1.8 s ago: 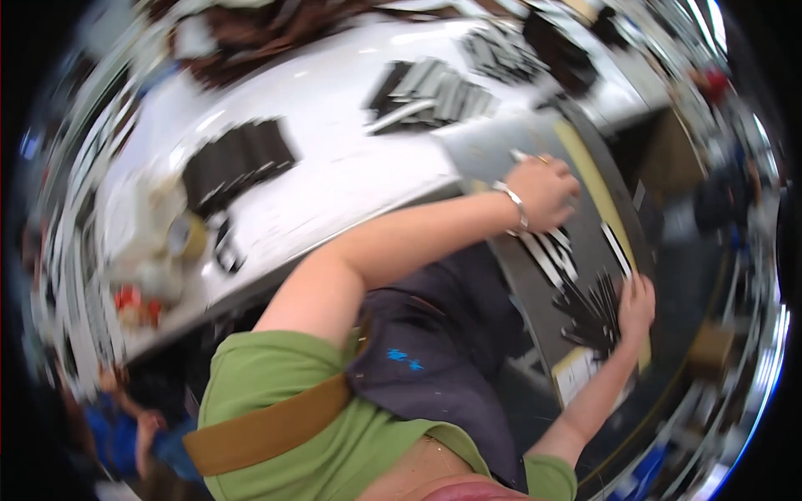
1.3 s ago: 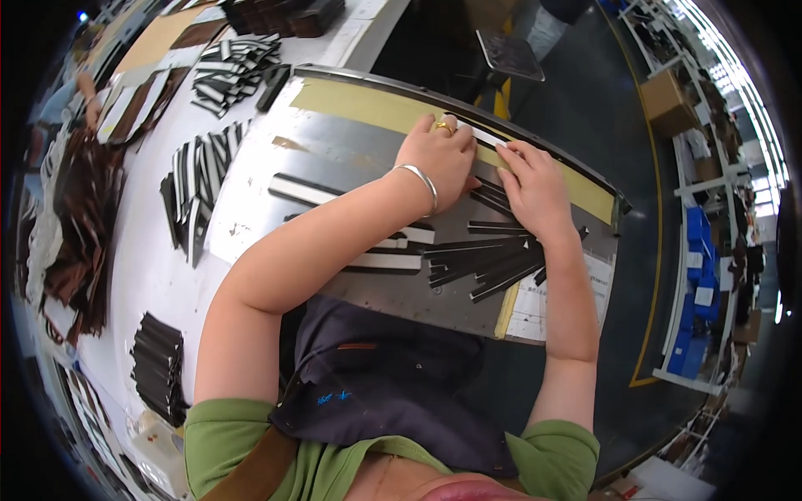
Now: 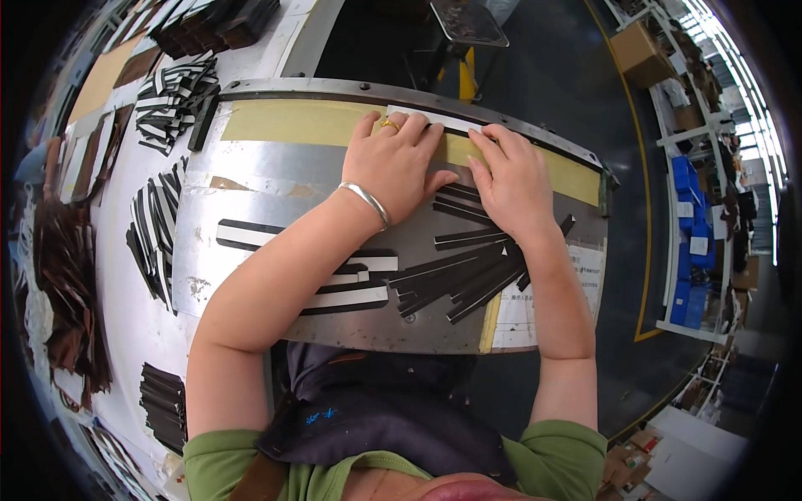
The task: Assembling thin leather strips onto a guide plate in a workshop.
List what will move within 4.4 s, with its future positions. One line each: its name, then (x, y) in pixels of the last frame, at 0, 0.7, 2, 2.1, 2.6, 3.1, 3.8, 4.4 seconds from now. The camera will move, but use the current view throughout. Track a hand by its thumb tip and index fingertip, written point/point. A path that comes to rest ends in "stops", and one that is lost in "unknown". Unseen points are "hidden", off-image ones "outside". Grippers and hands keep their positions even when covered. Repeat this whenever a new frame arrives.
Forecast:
black leather strip with white backing: (439, 121) (452, 145) (443, 119) (441, 119) (447, 128) (431, 133) (449, 202) (447, 212)
black leather strip with white backing: hidden hidden hidden hidden hidden hidden (285, 257) (306, 249)
folded black leather strip: (474, 197) (474, 197) (397, 163) (398, 166) (403, 165) (403, 165) (444, 214) (452, 226)
left hand: (447, 176)/(436, 127) (445, 170)/(442, 131) (447, 172)/(433, 127) (442, 170)/(430, 128) (446, 170)/(434, 129) (380, 148)/(378, 131) (297, 240)/(284, 201) (303, 275)/(300, 238)
right hand: (473, 164)/(476, 133) (476, 162)/(471, 144) (465, 162)/(464, 131) (467, 164)/(465, 133) (472, 163)/(467, 136) (479, 152)/(473, 136) (460, 210)/(453, 193) (328, 246)/(332, 224)

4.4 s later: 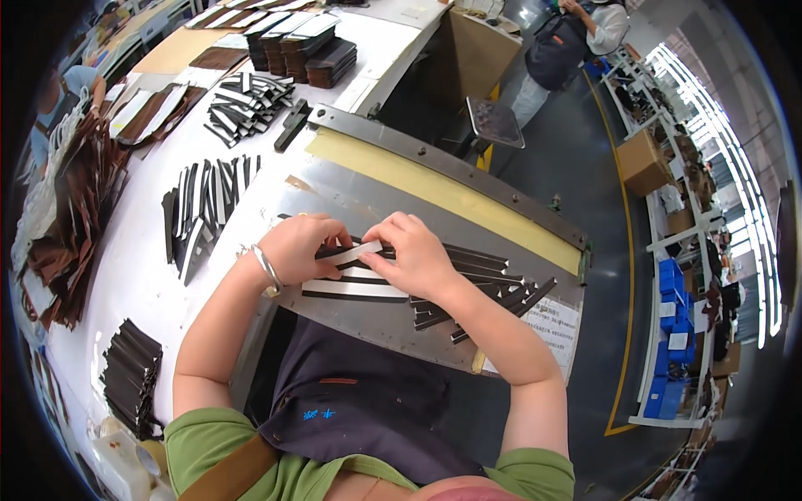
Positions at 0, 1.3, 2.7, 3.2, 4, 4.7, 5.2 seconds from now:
black leather strip with white backing: (350, 254) (468, 199) (472, 227) (472, 203) (463, 190) (462, 214) (457, 259)
left hand: (336, 277)/(344, 246) (460, 236)/(463, 203) (473, 254)/(479, 235) (460, 240)/(463, 215) (464, 229)/(462, 194) (463, 196)/(462, 184) (322, 240)/(335, 210)
right hand: (365, 258)/(373, 243) (479, 222)/(478, 207) (491, 224)/(481, 208) (492, 227)/(491, 204) (485, 227)/(482, 202) (483, 219)/(483, 206) (444, 257)/(433, 228)

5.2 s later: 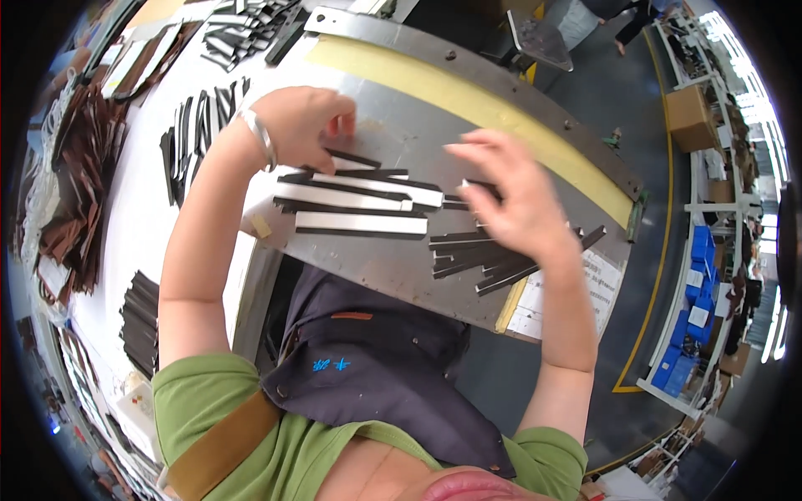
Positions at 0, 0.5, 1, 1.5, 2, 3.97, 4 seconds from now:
black leather strip with white backing: (489, 192) (519, 195) hidden hidden hidden hidden hidden
black leather strip with white backing: (373, 185) (345, 170) (451, 113) (503, 117) (500, 108) (507, 117) (507, 118)
left hand: (324, 168)/(338, 130) (315, 164)/(314, 153) (431, 98)/(427, 88) (493, 165)/(505, 129) (497, 154)/(497, 111) (493, 151)/(496, 115) (490, 151)/(493, 116)
right hand: (472, 190)/(459, 152) (407, 219)/(391, 188) (477, 138)/(484, 116) (524, 151)/(530, 126) (517, 148)/(521, 124) (527, 154)/(522, 127) (525, 154)/(520, 128)

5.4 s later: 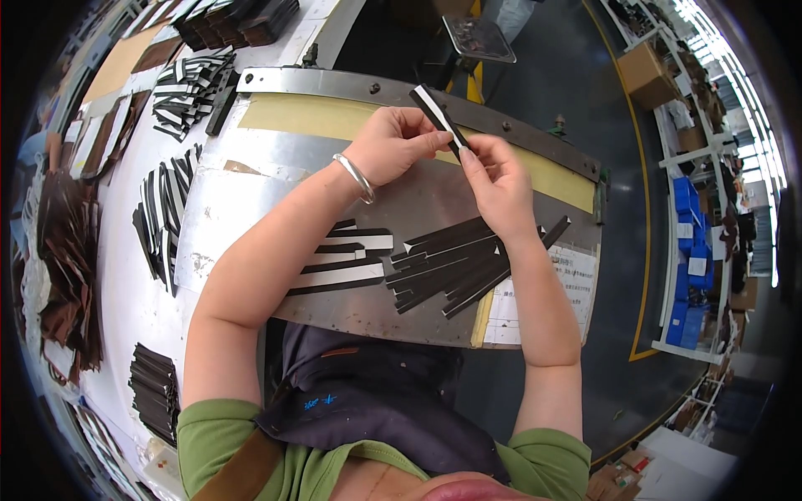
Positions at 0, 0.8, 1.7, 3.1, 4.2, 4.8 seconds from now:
black leather strip with white backing: (451, 134) (456, 148) (461, 161) (466, 176) (456, 149) (454, 146)
left hand: (450, 138)/(441, 147) (452, 156)/(441, 165) (454, 159)/(437, 169) (455, 173)/(439, 175) (455, 155)/(441, 166) (454, 162)/(442, 172)
right hand: (462, 152)/(459, 151) (465, 155)/(467, 141) (466, 157)/(466, 144) (466, 156)/(471, 130) stops

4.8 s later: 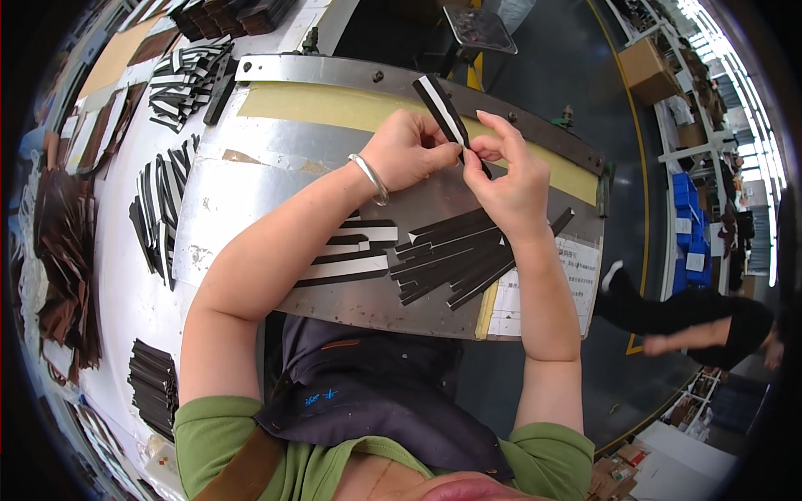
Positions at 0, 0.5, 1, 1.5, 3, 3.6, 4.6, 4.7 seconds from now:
black leather strip with white backing: (459, 135) (454, 130) (453, 132) (453, 132) (447, 119) (456, 154) (442, 150) (444, 154)
left hand: (459, 151)/(446, 162) (461, 148)/(446, 159) (459, 135)/(447, 146) (458, 123)/(451, 130) (462, 150)/(447, 155) (436, 129)/(433, 118) (426, 142)/(421, 134) (431, 143)/(426, 133)
right hand: (470, 154)/(481, 117) (469, 148)/(480, 119) (467, 149)/(475, 122) (464, 147)/(467, 125) (471, 151)/(476, 124) (471, 169)/(473, 165) (451, 146)/(457, 139) (452, 143)/(459, 133)

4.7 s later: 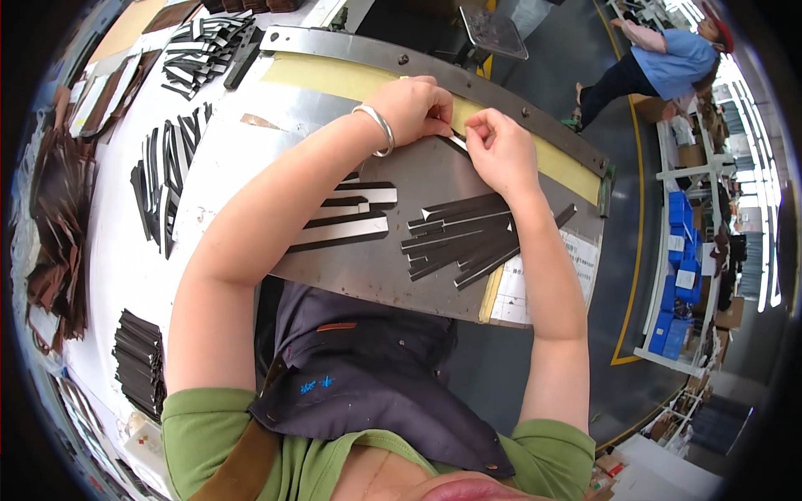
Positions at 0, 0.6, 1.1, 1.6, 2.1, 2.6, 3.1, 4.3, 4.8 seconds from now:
black leather strip with white backing: (456, 142) (443, 134) (437, 136) (430, 128) (430, 129) (437, 139) stops
left hand: (445, 130)/(441, 120) (428, 123)/(432, 120) (422, 126)/(431, 124) (402, 133)/(419, 113) (408, 133)/(427, 107) (402, 150)/(426, 121) (401, 151)/(422, 123) (392, 145)/(417, 123) (400, 152)/(426, 129)
right hand: (465, 132)/(472, 124) (454, 141)/(457, 137) (455, 146)/(448, 134) (445, 138)/(438, 125) (442, 140)/(442, 129) (451, 154)/(451, 141) (447, 155)/(449, 142) (443, 145)/(440, 136) (451, 153)/(445, 141)

